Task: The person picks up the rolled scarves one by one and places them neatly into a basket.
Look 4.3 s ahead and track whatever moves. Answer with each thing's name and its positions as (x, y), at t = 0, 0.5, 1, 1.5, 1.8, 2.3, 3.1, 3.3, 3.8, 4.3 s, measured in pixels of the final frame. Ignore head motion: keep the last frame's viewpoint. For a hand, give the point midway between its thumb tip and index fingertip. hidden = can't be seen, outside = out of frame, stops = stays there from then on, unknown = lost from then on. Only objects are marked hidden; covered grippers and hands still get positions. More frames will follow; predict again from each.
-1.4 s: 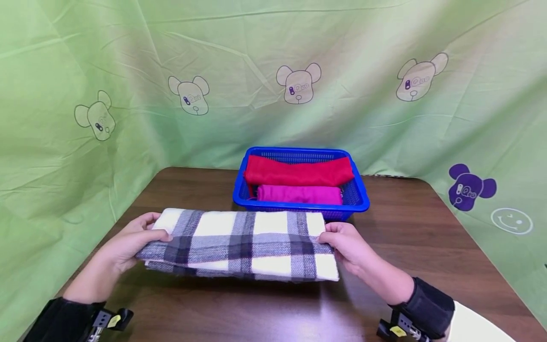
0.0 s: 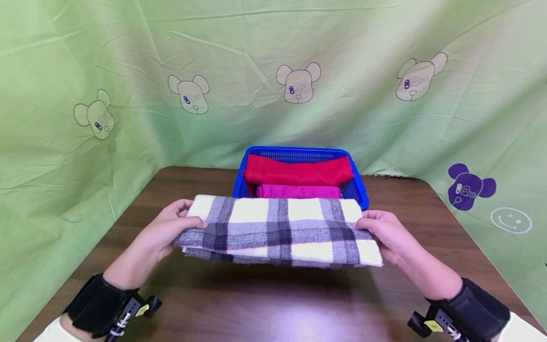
white and gray plaid scarf: (279, 231) (288, 216) (294, 197) (300, 185) (298, 178) (301, 173) (301, 180) (301, 181) (299, 182) hidden
left hand: (200, 218) (209, 200) (220, 183) (228, 172) (232, 168) (239, 162) (245, 174) (247, 178) (253, 186) unknown
right hand: (357, 225) (366, 209) (367, 192) (368, 175) (364, 166) (362, 158) (356, 174) (352, 179) (349, 184) unknown

